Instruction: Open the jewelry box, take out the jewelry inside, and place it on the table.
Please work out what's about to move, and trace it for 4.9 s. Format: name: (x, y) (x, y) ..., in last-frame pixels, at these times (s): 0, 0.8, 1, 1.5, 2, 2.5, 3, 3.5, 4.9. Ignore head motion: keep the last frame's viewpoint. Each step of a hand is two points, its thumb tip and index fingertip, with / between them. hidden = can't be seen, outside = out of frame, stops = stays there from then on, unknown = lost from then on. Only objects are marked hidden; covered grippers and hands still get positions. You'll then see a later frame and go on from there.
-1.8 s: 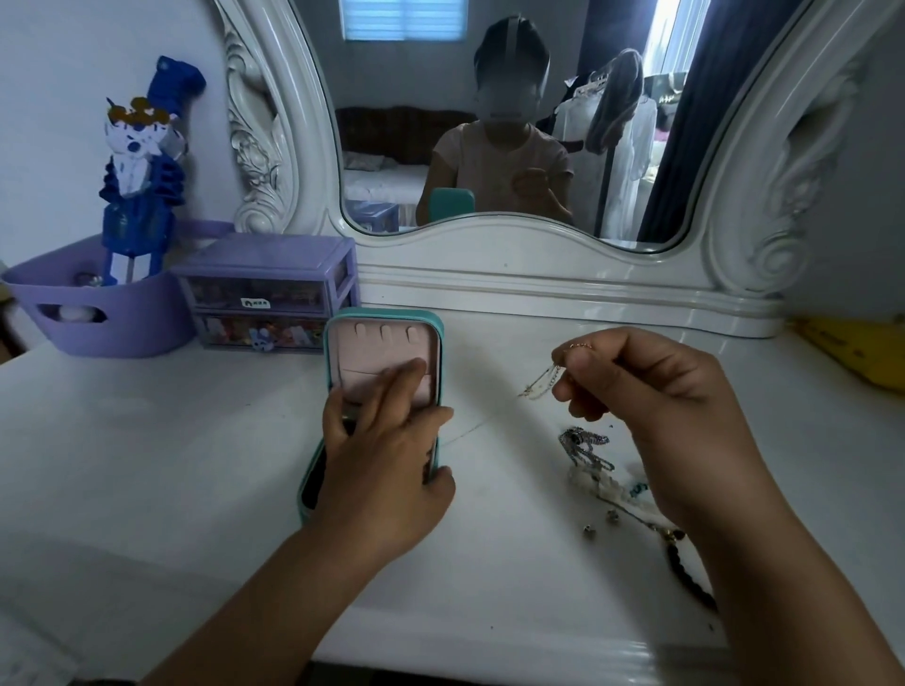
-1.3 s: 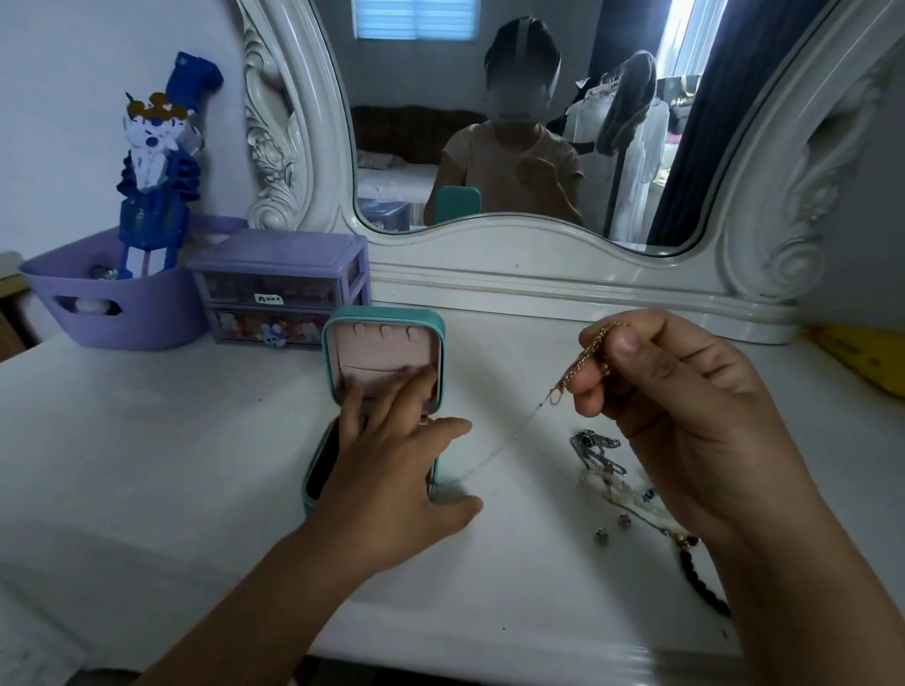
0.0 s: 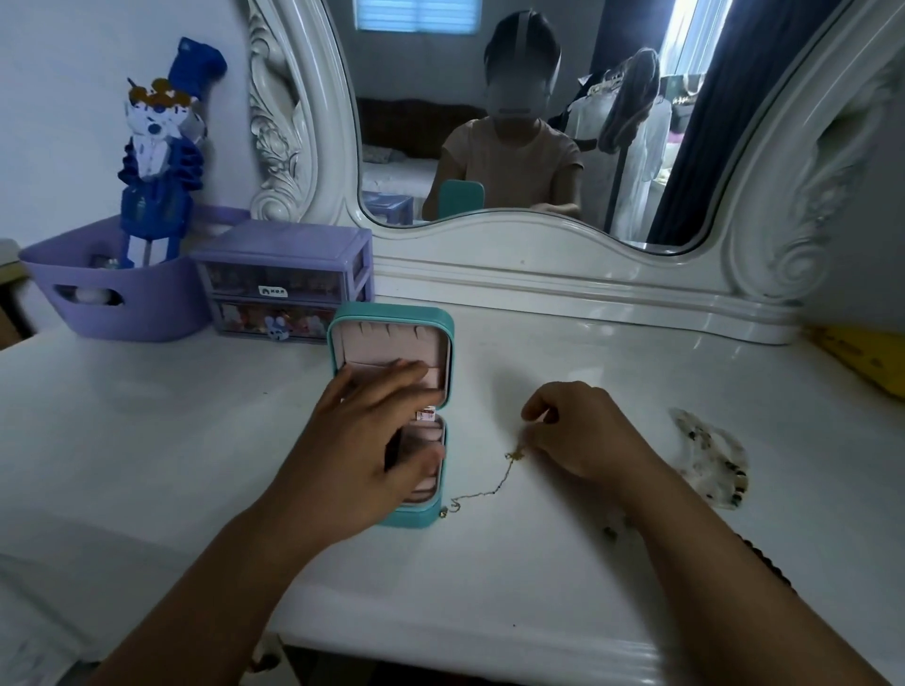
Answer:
black cord necklace with white pendant: hidden (342, 464) (342, 460) (404, 364) (481, 360) (547, 369) (562, 408) (552, 452) (538, 480)
left hand: (443, 445)/(445, 389) (317, 433)/(357, 415) (309, 425)/(355, 388) (333, 421)/(370, 373) (394, 390)/(401, 360) (540, 410)/(544, 389) (517, 438)/(573, 440) (542, 507)/(530, 474) (352, 386)/(379, 339)
right hand: (525, 432)/(518, 421) (365, 479)/(335, 437) (367, 472)/(332, 464) (456, 310)/(443, 300) (529, 275)/(516, 264) (588, 292)/(567, 277) (601, 325)/(590, 317) (576, 397)/(567, 391) (391, 473)/(376, 449)

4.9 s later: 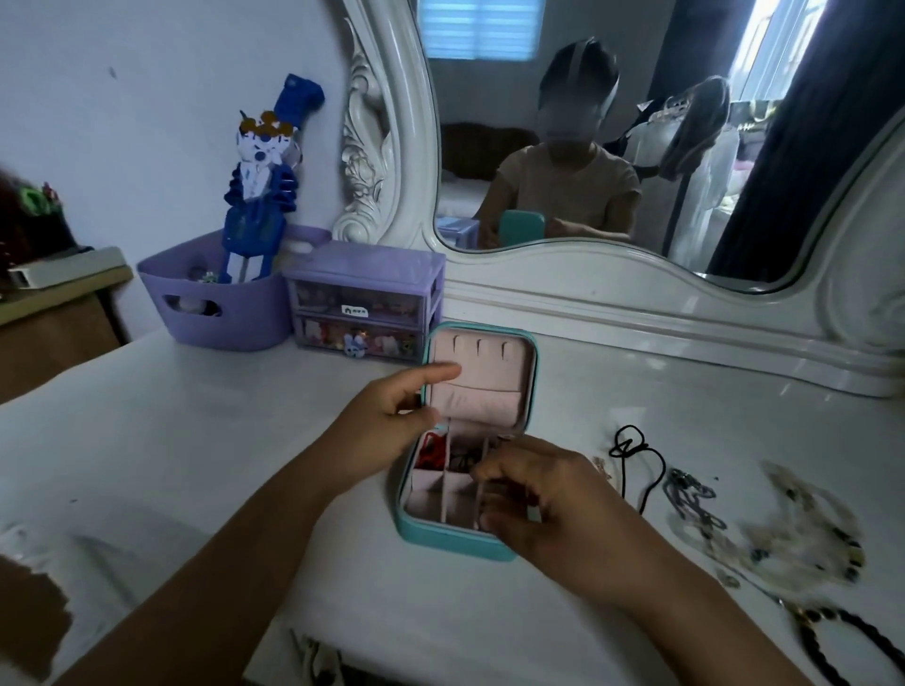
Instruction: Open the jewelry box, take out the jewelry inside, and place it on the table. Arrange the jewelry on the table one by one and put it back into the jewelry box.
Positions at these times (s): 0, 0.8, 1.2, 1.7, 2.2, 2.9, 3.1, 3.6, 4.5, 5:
teal jewelry box: (470, 437) (467, 440) (468, 438) (444, 434) (430, 428) stops
red cord bracelet with gold charm: (431, 451) (431, 451) (425, 449) (535, 370) (543, 428) (564, 449) (551, 461) (570, 476) stops
long pale bead strand: (799, 530) (799, 530) (799, 530) (799, 530) (799, 530) (799, 530) (799, 530) (799, 530) (799, 530) (778, 539)
left hand: (432, 412)/(465, 368) (443, 444)/(464, 373) (409, 451)/(457, 385) (414, 451)/(444, 383) (400, 389)/(394, 385) (566, 476)/(566, 458) (580, 492)/(565, 466) (592, 530)/(606, 516) (672, 591)/(671, 559) (764, 544)/(751, 508)
right hand: (479, 507)/(463, 480) (477, 468)/(431, 438) (439, 448)/(422, 452) (584, 316)/(561, 327) (582, 367)/(561, 380) (594, 401)/(575, 405) (587, 421)/(555, 405) (690, 459)/(675, 433) (844, 587)/(834, 572) (787, 534)/(783, 539)

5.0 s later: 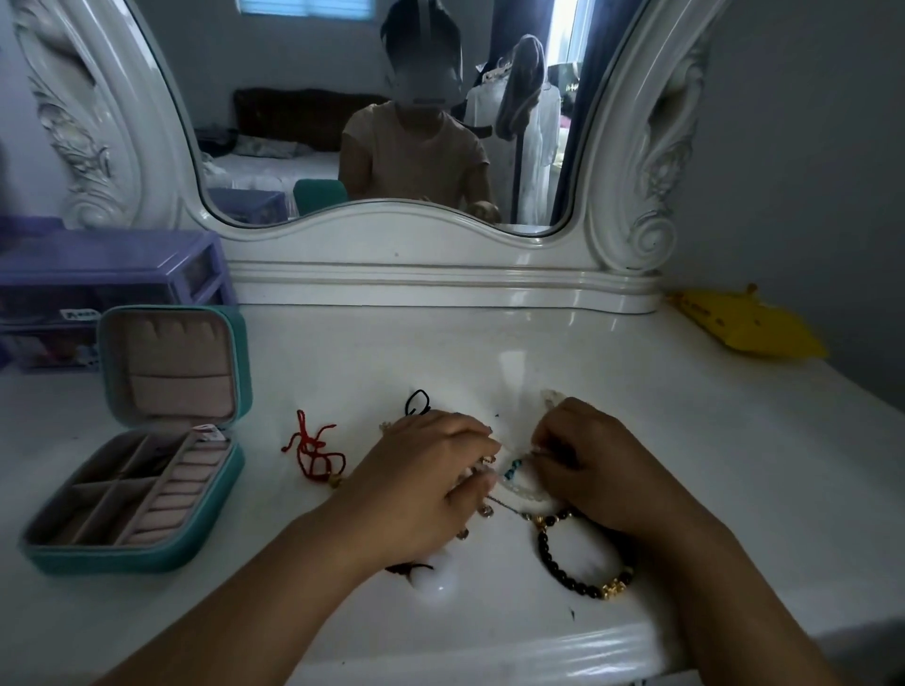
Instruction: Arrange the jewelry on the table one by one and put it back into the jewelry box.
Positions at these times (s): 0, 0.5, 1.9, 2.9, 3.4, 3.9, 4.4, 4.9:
long pale bead strand: (532, 460) (536, 428) (343, 348) (163, 363) (213, 403) (181, 410) (140, 384) (128, 358)
left hand: (500, 471)/(507, 438) (506, 448)/(501, 383) (332, 303)/(311, 320) (84, 321)/(72, 240) (223, 384)/(196, 299) (175, 408)/(197, 325) (155, 399)/(146, 416) (136, 367)/(117, 373)
right hand: (542, 453)/(537, 459) (515, 380)/(517, 381) (385, 329)/(398, 321) (213, 374)/(201, 370) (212, 362)/(206, 330) (179, 407)/(182, 400) (194, 390)/(189, 372) (139, 353)/(129, 336)

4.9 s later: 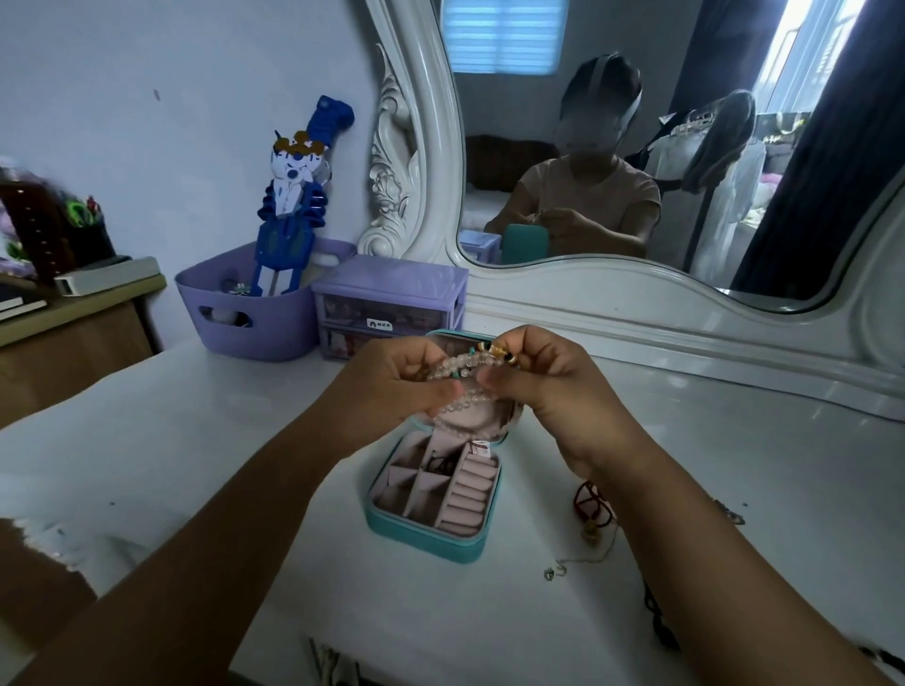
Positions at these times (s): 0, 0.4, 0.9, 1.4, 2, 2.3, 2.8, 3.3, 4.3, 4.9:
teal jewelry box: (450, 446) (450, 446) (450, 446) (450, 446) (446, 446) (439, 453) (436, 465) (434, 468) (418, 473) (415, 475)
long pale bead strand: (468, 379) (440, 397) (440, 400) (440, 416) (466, 388) (473, 380) (462, 386) (462, 397) (451, 406) (445, 415)
left hand: (464, 386)/(455, 388) (446, 348)/(454, 369) (448, 404)/(468, 377) (459, 441)/(467, 435) (457, 395)/(450, 388) (466, 386)/(465, 360) (440, 384)/(438, 367) (443, 397)/(440, 379) (445, 418)/(430, 414) (436, 404)/(434, 404)
right hand: (477, 377)/(488, 365) (440, 414)/(447, 371) (457, 407)/(442, 404) (452, 423)/(440, 389) (484, 389)/(474, 371) (496, 381)/(488, 372) (484, 396)/(465, 373) (474, 412)/(454, 402) (463, 406)/(462, 389) (449, 434)/(443, 419)

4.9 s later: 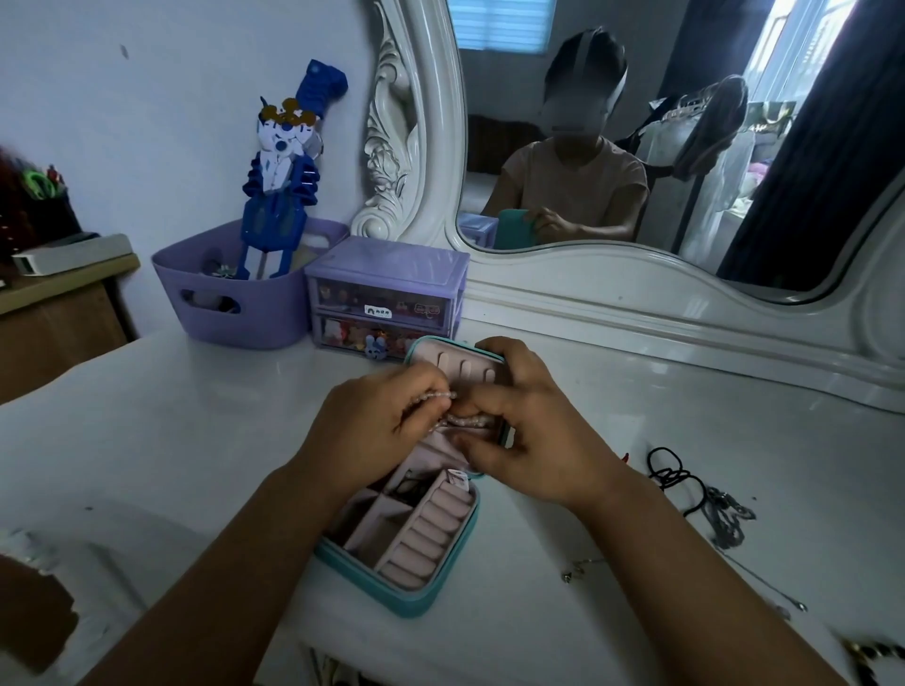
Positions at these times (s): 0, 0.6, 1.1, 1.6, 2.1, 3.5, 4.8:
teal jewelry box: (424, 474) (428, 457) (426, 467) (427, 467) (425, 467) (457, 450) (457, 450)
red cord bracelet with gold charm: (629, 474) (629, 474) (629, 474) (629, 474) (629, 474) (629, 474) (411, 447)
long pale bead strand: (457, 410) (455, 410) (450, 406) (443, 403) (441, 403) (466, 387) (466, 387)
left hand: (447, 400)/(443, 398) (462, 424)/(449, 403) (447, 412)/(428, 415) (451, 408)/(432, 404) (446, 402)/(441, 394) (470, 406)/(463, 366) (378, 453)/(398, 417)
right hand: (461, 431)/(453, 415) (469, 423)/(456, 372) (468, 405)/(456, 386) (467, 391)/(467, 381) (463, 417)/(450, 419) (617, 451)/(608, 429) (405, 432)/(402, 436)

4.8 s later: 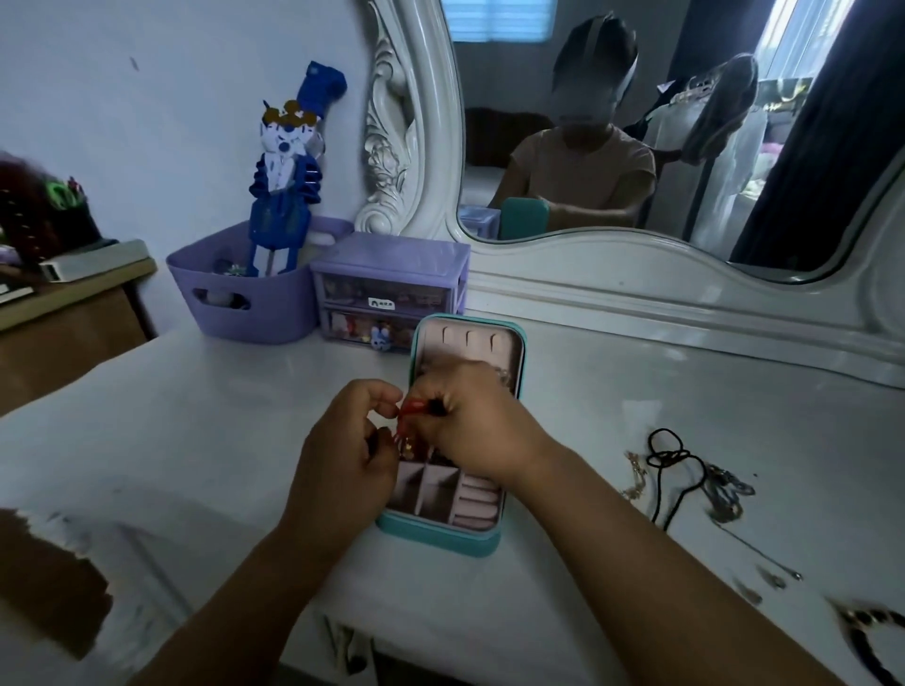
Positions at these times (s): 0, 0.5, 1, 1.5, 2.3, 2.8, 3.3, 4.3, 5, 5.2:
black cord necklace with white pendant: (672, 484) (672, 484) (672, 484) (672, 484) (672, 484) (711, 532) (713, 460) (681, 456) (641, 468) (628, 463)
red cord bracelet with gold charm: (412, 427) (421, 430) (427, 444) hidden hidden (419, 440) stops
silver chain: (724, 495) (724, 495) (724, 495) (724, 495) (724, 495) (724, 495) (724, 495) (749, 437) (716, 356) (683, 408)
left hand: (383, 436)/(400, 401) (409, 435)/(413, 429) (421, 445)/(423, 450) (419, 451)/(416, 451) (562, 474)/(552, 472) (722, 604)/(716, 585) (684, 434)/(685, 443) (676, 423)/(692, 407) (631, 428)/(626, 439) (629, 404)/(625, 409)
right hand: (407, 415)/(405, 420) (413, 442)/(418, 450) (438, 430)/(432, 424) (421, 436)/(422, 445) (707, 584)/(709, 562) (760, 544)/(746, 539) (784, 496)/(776, 492) (748, 364)/(723, 368) (826, 241)/(834, 216) (690, 343)/(670, 332)

